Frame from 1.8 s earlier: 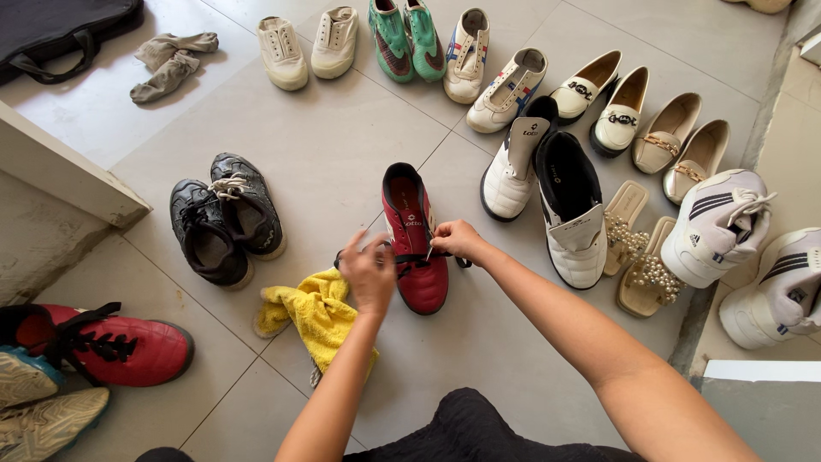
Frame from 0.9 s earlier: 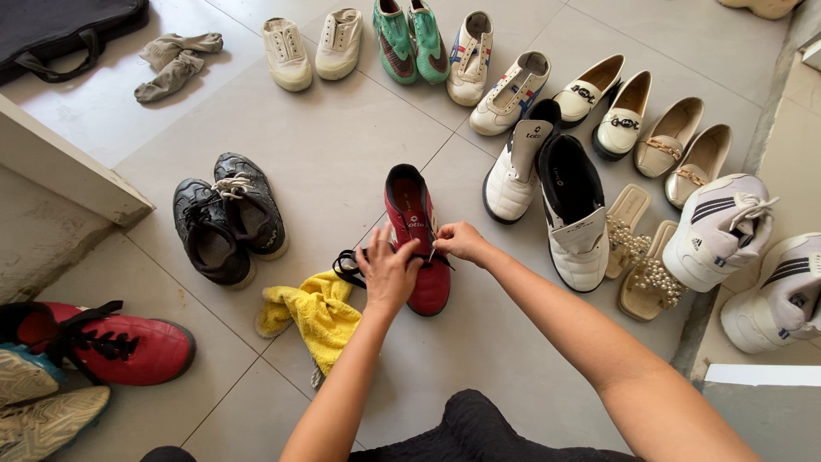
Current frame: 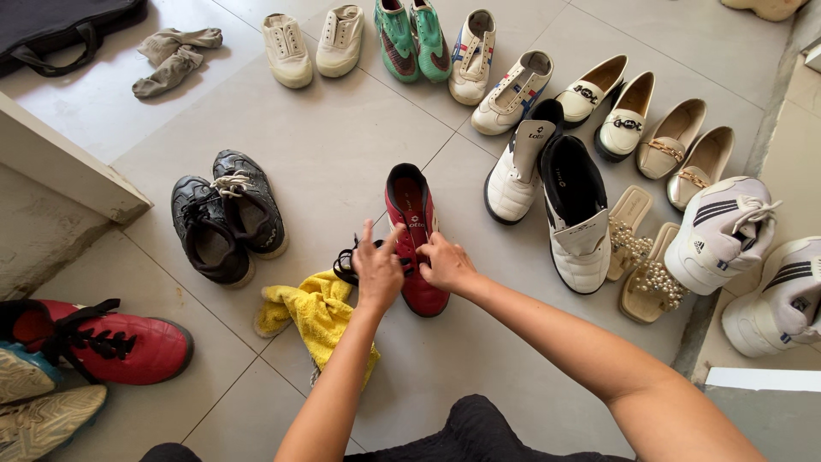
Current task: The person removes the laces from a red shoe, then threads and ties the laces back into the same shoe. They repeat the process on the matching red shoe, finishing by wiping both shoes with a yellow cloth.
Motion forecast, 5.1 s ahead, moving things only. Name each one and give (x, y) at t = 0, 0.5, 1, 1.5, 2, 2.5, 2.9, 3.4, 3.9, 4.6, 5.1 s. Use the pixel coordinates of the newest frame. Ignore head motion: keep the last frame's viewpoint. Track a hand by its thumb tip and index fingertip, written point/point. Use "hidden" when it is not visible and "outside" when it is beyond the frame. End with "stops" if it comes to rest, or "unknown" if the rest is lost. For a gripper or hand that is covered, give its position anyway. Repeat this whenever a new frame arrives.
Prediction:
black shoelace: (349, 263) (425, 261) (352, 268) (431, 260) (355, 264) (448, 248) (427, 258) (468, 243) (469, 237) (444, 245) (464, 260)
left hand: (394, 257)/(394, 227) (422, 281)/(411, 244) stops
right hand: (424, 263)/(420, 256) (450, 253)/(449, 256) (421, 260)/(423, 249) (521, 216)/(523, 216) (423, 258)/(426, 249) (481, 222)/(491, 217) (423, 255)/(424, 250) (506, 214)/(513, 213) (425, 260)/(426, 256) (461, 217)/(461, 218) (480, 230)/(486, 220)

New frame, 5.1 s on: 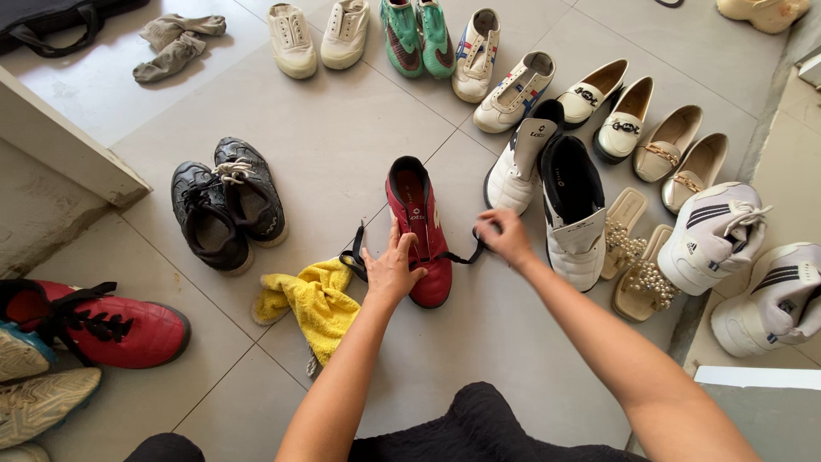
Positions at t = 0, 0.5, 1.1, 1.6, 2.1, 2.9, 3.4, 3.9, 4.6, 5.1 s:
red soccer shoe: (418, 231) (418, 228) (418, 230) (418, 231) (417, 229) (416, 228) (417, 229) (416, 227) (413, 237) (434, 225)
red soccer shoe: (95, 325) (95, 325) (95, 325) (95, 325) (95, 325) (95, 325) (95, 325) (95, 325) (95, 325) (113, 314)
black shoelace: (462, 255) (355, 254) (453, 249) (469, 247) (460, 206) (485, 215) (475, 238) (499, 248) (509, 249) (509, 249)
left hand: (424, 274)/(412, 241) (421, 275)/(419, 236) (422, 276)/(420, 238) (435, 286)/(422, 239) (434, 286)/(422, 239) (435, 285)/(420, 237) (435, 286)/(421, 238) (436, 284)/(421, 237) (380, 246)/(370, 241) (165, 329)/(171, 371)
right hand: (479, 227)/(484, 217) (448, 248)/(455, 250) (452, 215)/(462, 210) (475, 215)/(466, 215) (468, 205)/(482, 183) (529, 170)/(526, 187) (498, 180)/(508, 182) (456, 235)/(463, 241) (431, 241)/(437, 236) (391, 270)/(396, 263)

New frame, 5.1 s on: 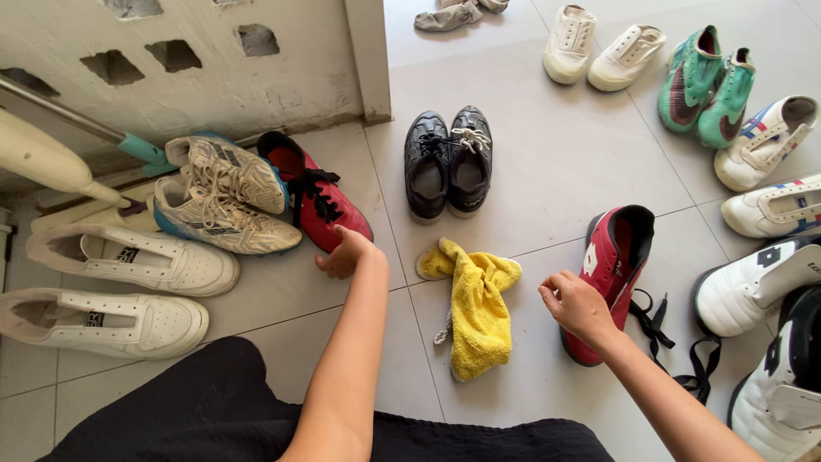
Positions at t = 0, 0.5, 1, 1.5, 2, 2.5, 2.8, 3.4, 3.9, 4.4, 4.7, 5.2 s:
red soccer shoe: (612, 276) (583, 266) (609, 216) (616, 216) (614, 210) (624, 206) stops
red soccer shoe: (314, 195) (305, 178) (303, 177) (331, 158) (534, 186) (561, 266) (555, 268) (566, 276) (560, 279) stops
black shoelace: (312, 193) (312, 193) (312, 193) (312, 193) (312, 193) (312, 193) (312, 193) (583, 279) (616, 282) (554, 268) (549, 262) (579, 279)
left hand: (335, 227)/(319, 260) (342, 192)/(332, 228) (340, 188)/(348, 208) (362, 175)/(347, 196) (520, 240)/(495, 237) (550, 320)/(523, 308) (525, 292)/(493, 272) (564, 275)/(576, 248) (568, 273)/(574, 253) (508, 206)/(511, 207) (506, 227)/(491, 210) (566, 270)/(572, 261)
right hand: (541, 291)/(547, 287) (533, 339)/(548, 303) (584, 276)/(612, 249) (592, 290)/(597, 275) (597, 272)/(611, 263) (575, 283)/(583, 271) (572, 279)/(595, 261) (587, 274)/(588, 276) outside/(804, 306) (616, 278)/(615, 275) (580, 279)/(583, 262) (582, 276)/(594, 277)

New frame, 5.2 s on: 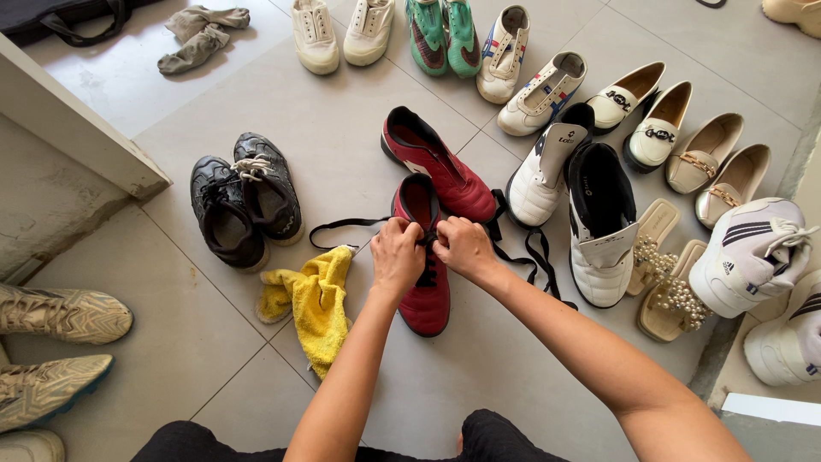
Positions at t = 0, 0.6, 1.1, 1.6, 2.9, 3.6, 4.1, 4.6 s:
black shoelace: (425, 252) (413, 234) (439, 236) (429, 252) (411, 250) (414, 246) (424, 258) (405, 246)
left hand: (419, 245)/(419, 236) (349, 190)/(338, 195) (416, 249)/(407, 230) (416, 242)/(420, 229) (390, 247)/(385, 247) (378, 236)/(378, 239) (424, 237)/(417, 220) (338, 230)/(337, 234)
right hand: (435, 243)/(444, 239) (456, 215)/(464, 214) (523, 217)/(512, 226) (437, 230)/(425, 222) (432, 237)/(427, 223) (428, 247)/(426, 223) stops

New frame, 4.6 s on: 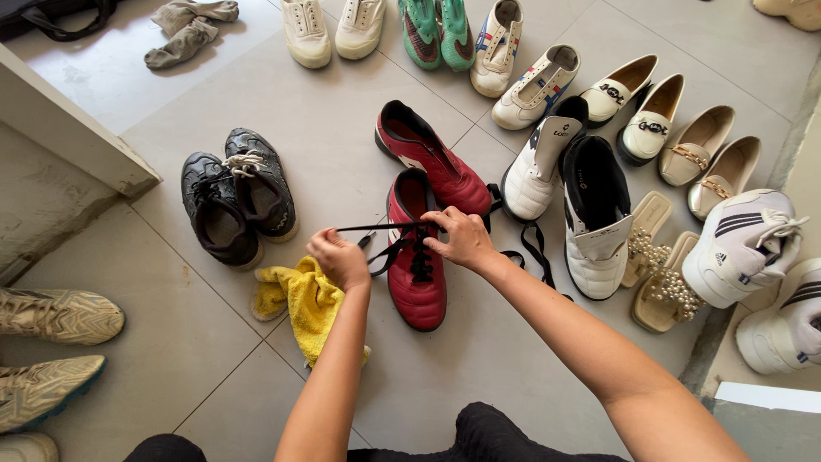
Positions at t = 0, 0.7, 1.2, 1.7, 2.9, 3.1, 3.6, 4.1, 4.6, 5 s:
black shoelace: (403, 243) (409, 244) (409, 244) (407, 245) (422, 255) (422, 239) (419, 244) (462, 229) (424, 251) (427, 253)
left hand: (335, 226)/(334, 231) (386, 215)/(376, 210) (383, 221)/(379, 220) (358, 216)/(356, 221) (423, 252)/(410, 221) (424, 253)/(409, 222) (424, 251)/(411, 219) (426, 251)/(412, 219) (428, 250)/(413, 214) (430, 242)/(430, 235)
right hand: (426, 243)/(424, 217) (426, 244)/(423, 218) (428, 243)/(426, 218) (427, 244)/(425, 218) (424, 233)/(426, 220) (441, 219)/(442, 217) (436, 219)/(440, 203) (559, 201)/(554, 207) (428, 232)/(426, 214) (437, 223)/(442, 212)

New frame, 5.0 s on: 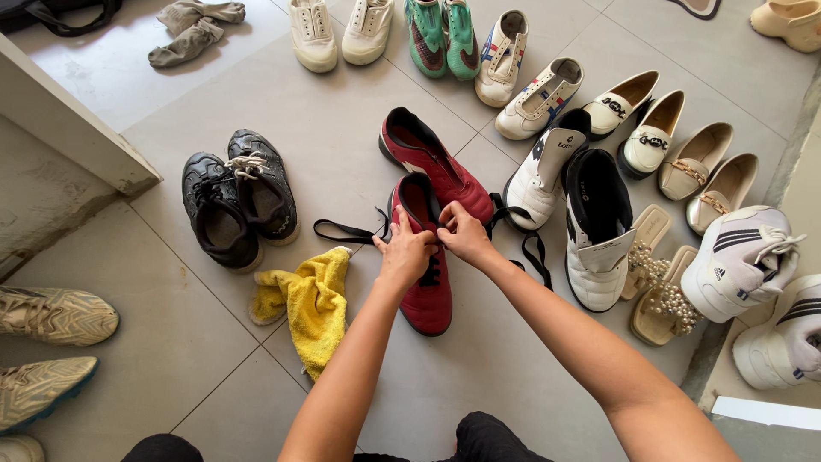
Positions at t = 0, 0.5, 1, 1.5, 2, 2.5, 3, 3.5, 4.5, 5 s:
black shoelace: (428, 261) (420, 253) (430, 258) (435, 250) (401, 244) (430, 257) (401, 250) (424, 265) (434, 250) (426, 251)
left hand: (432, 249)/(432, 243) (408, 253)/(407, 250) (415, 243)/(411, 243) (442, 251)/(427, 233) (344, 231)/(345, 236) (427, 244)/(427, 239) (374, 246)/(364, 228) (419, 269)/(416, 229) stops
right hand: (439, 230)/(444, 220) (440, 230)/(442, 230) (440, 232)/(442, 234) (439, 233)/(440, 235) (438, 232)/(439, 234) (438, 232)/(439, 235) (434, 233)/(440, 224) (430, 251)/(428, 248) (477, 241)/(476, 239) (451, 232)/(451, 231)

